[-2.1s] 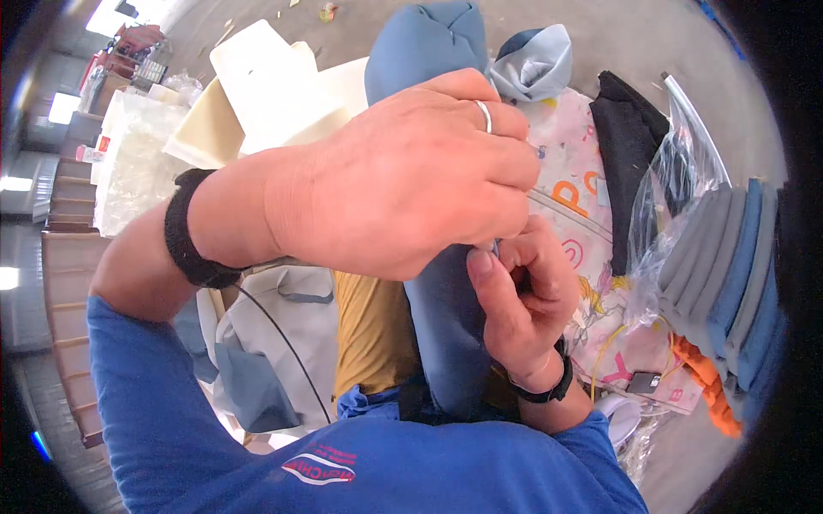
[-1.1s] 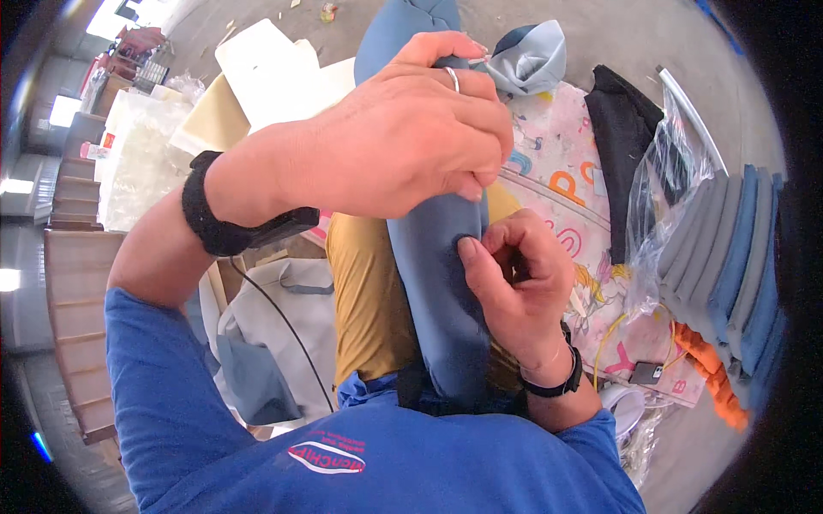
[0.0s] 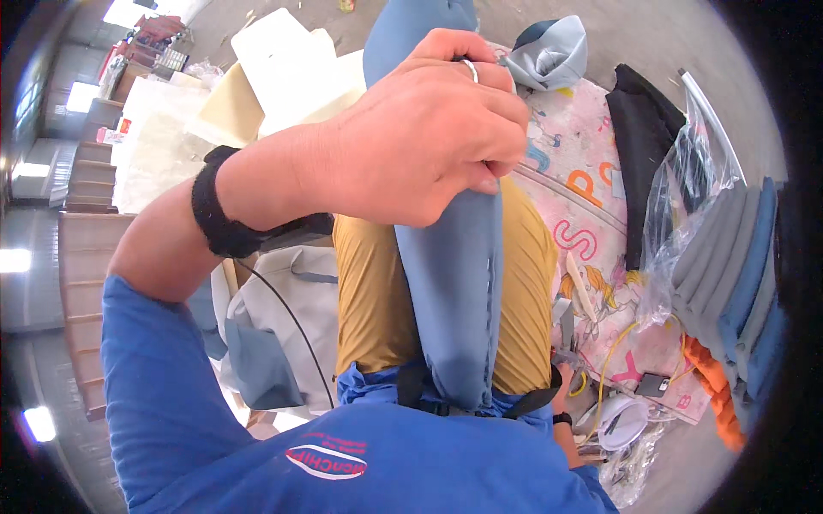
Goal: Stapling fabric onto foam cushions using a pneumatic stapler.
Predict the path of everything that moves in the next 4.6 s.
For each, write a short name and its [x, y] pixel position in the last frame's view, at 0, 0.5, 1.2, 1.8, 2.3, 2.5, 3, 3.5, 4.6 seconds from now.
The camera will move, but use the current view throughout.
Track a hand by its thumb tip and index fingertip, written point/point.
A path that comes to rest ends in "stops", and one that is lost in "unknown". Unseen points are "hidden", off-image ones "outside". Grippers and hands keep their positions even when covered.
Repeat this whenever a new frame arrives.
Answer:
blue fabric-covered cushion: [450, 231] [436, 238] [422, 244] [420, 248] [423, 245] [422, 245] [420, 243] [420, 216] [419, 211]
gray pneumatic stapler: [563, 332] [547, 356] [662, 271] [647, 279] [648, 248] [651, 248] [643, 249] [645, 244] [645, 240]
left hand: [473, 169]/[476, 171] [468, 171]/[475, 171] [466, 169]/[470, 172] [460, 171]/[472, 172] [462, 180]/[472, 174] [465, 180]/[472, 173] [461, 171]/[469, 172] [458, 155]/[457, 146] [457, 132]/[466, 123]
right hand: [547, 369]/[555, 369] [561, 358]/[563, 364] [642, 309]/[625, 239] [631, 339]/[612, 247] [655, 320]/[612, 209] [649, 303]/[615, 212] [650, 311]/[614, 208] [660, 300]/[634, 217] [661, 285]/[629, 193]

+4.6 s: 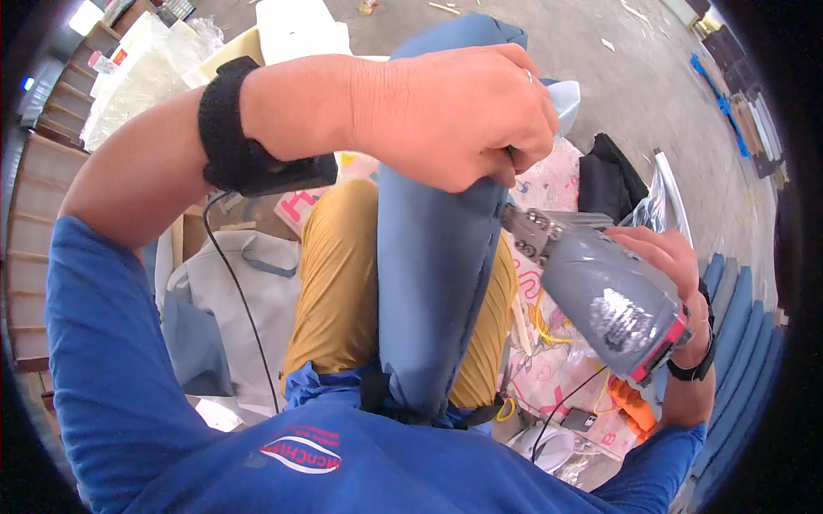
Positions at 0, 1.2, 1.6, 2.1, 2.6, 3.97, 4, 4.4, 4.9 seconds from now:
blue fabric-covered cushion: [440, 218] [444, 207] [443, 204] [439, 203] [448, 203] [455, 220] [454, 219] [442, 233] [448, 242]
gray pneumatic stapler: [602, 293] [613, 288] [608, 275] [602, 266] [610, 275] hidden hidden hidden hidden
left hand: [491, 161]/[505, 156] [496, 151]/[502, 146] [509, 154]/[514, 147] [506, 152]/[510, 139] [508, 157]/[516, 140] [471, 308]/[463, 244] [474, 333]/[469, 269] [464, 422]/[460, 400] [351, 213]/[361, 178]
right hand: [626, 319]/[611, 244] [621, 303]/[614, 235] [624, 277]/[614, 216] [615, 259]/[605, 208] [620, 267]/[613, 216] [545, 277]/[537, 241] [538, 274]/[532, 236] [544, 255]/[518, 234] [541, 249]/[503, 231]

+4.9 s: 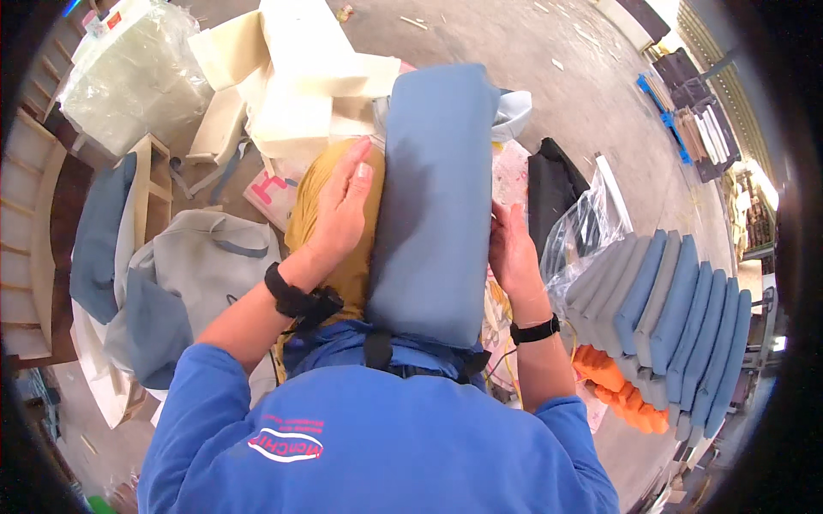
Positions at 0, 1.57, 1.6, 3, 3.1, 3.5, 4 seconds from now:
blue fabric-covered cushion: [433, 206] [448, 155] [449, 154] [444, 151] stops
left hand: [362, 166]/[367, 142] [475, 89]/[498, 92] [477, 89]/[497, 93] [461, 106]/[472, 101] [460, 106]/[473, 100] [465, 104]/[483, 100] [459, 114]/[464, 103]
right hand: [516, 203]/[478, 199] [483, 129]/[495, 115] [484, 126]/[495, 112] [456, 134]/[469, 136] [457, 134]/[470, 136] [462, 129]/[471, 138] [455, 135]/[470, 137]

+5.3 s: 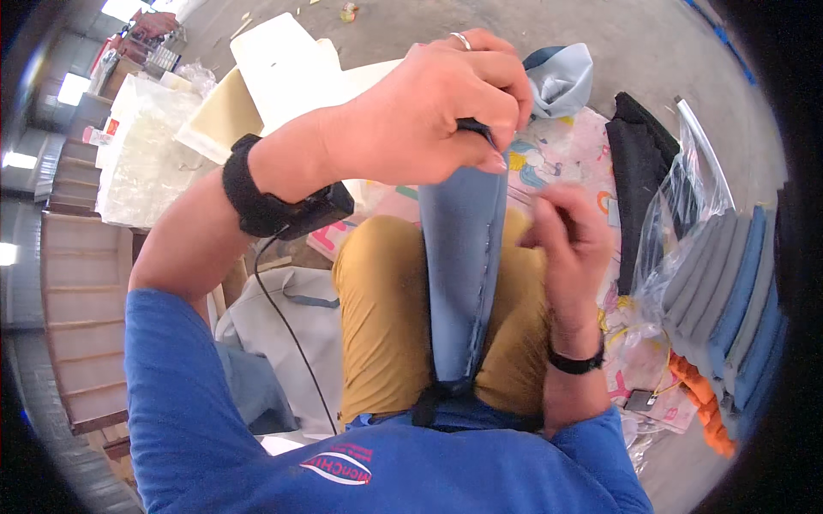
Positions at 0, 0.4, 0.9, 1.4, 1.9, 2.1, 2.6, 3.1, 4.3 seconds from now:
blue fabric-covered cushion: [460, 231] [464, 245] [462, 260] [461, 260] [455, 254] [460, 252] [460, 251] [457, 251] [462, 238]
gray pneumatic stapler: hidden hidden hidden [655, 272] [633, 280] [633, 282] [667, 267] [633, 259] [655, 247]
left hand: [486, 159]/[486, 143] [490, 159]/[495, 147] [501, 155]/[496, 146] [508, 153]/[499, 140] [504, 146]/[506, 139] [512, 138]/[510, 133] [516, 146]/[509, 135] [507, 147]/[495, 138] [495, 144]/[501, 131]
right hand: [535, 202]/[536, 200] [549, 380]/[558, 378] [549, 383]/[558, 380] [637, 304]/[632, 258] [625, 314]/[623, 234] [631, 315]/[624, 242] [652, 298]/[660, 214] [651, 296]/[630, 215] [650, 283]/[653, 222]

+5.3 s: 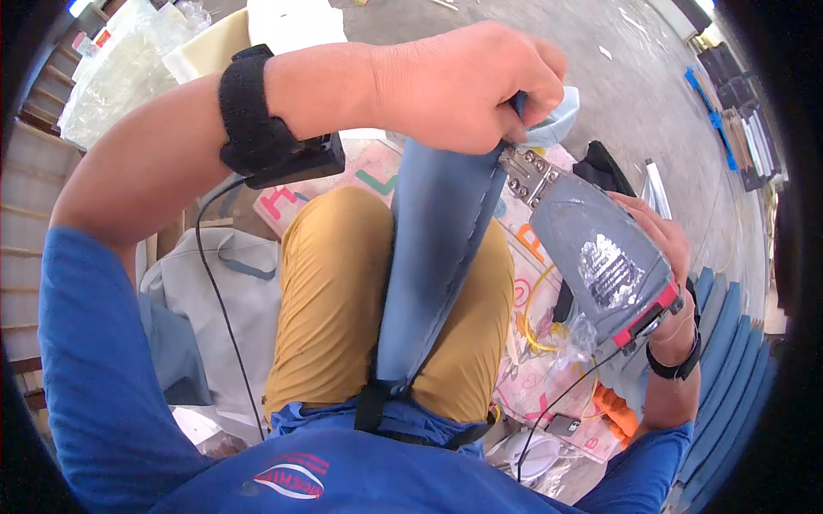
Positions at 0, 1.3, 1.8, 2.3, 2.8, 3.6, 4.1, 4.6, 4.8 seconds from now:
blue fabric-covered cushion: [442, 216] [519, 229] [476, 270] [388, 262] [356, 243] [439, 312] [441, 309] [444, 302] [430, 289]
gray pneumatic stapler: [597, 247] hidden [497, 380] [497, 380] [497, 380] [497, 380] [495, 367] [534, 386] [534, 386]
left hand: [503, 125]/[510, 111] [476, 292]/[527, 179] [366, 284]/[395, 194] [383, 286]/[379, 218] [503, 270]/[515, 240] [428, 342]/[468, 271] [423, 334]/[454, 256] [429, 325]/[451, 242] [413, 300]/[438, 220]
right hand: [606, 273]/[604, 205] [625, 224]/[683, 129] [606, 332]/[635, 272] [489, 309]/[521, 237] [545, 299]/[541, 242] [507, 403]/[506, 401] [468, 390]/[481, 383] [481, 406]/[482, 406] [454, 418]/[454, 417]

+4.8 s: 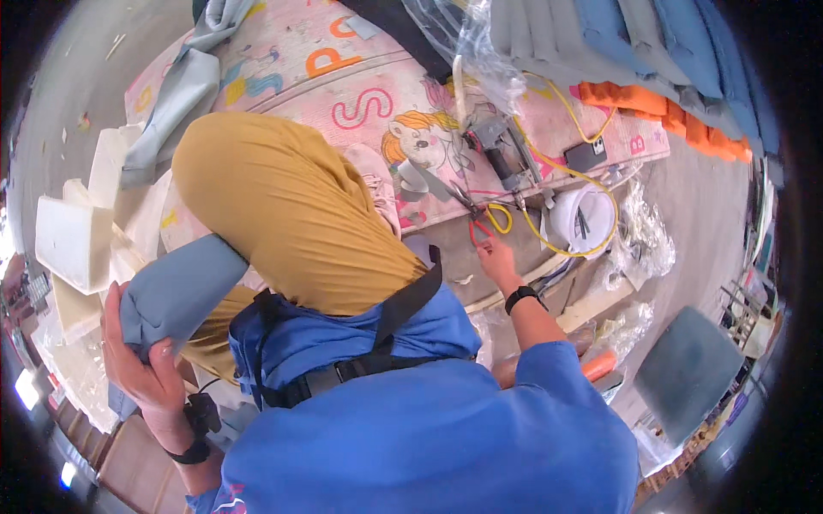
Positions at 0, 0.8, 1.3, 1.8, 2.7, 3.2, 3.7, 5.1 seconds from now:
blue fabric-covered cushion: [167, 302] [143, 368] [161, 376] [176, 368] [165, 356] [160, 374] [164, 376] [171, 388]
staple remover with black handle: hidden hidden [371, 346] [333, 326] [192, 340] [209, 319] [193, 330] [219, 291]
left hand: [153, 335]/[109, 288] [212, 341]/[130, 298] [242, 348]/[160, 297] [239, 330]/[162, 297] [221, 315]/[166, 286] [205, 328]/[149, 305] [214, 330]/[152, 305] [199, 313]/[150, 303]
right hand: [479, 248]/[480, 245] [517, 196]/[516, 195] [388, 368]/[362, 344] [385, 351]/[328, 340] [224, 379]/[188, 350] [253, 345]/[202, 326] [235, 368]/[189, 349] [258, 317]/[225, 293]

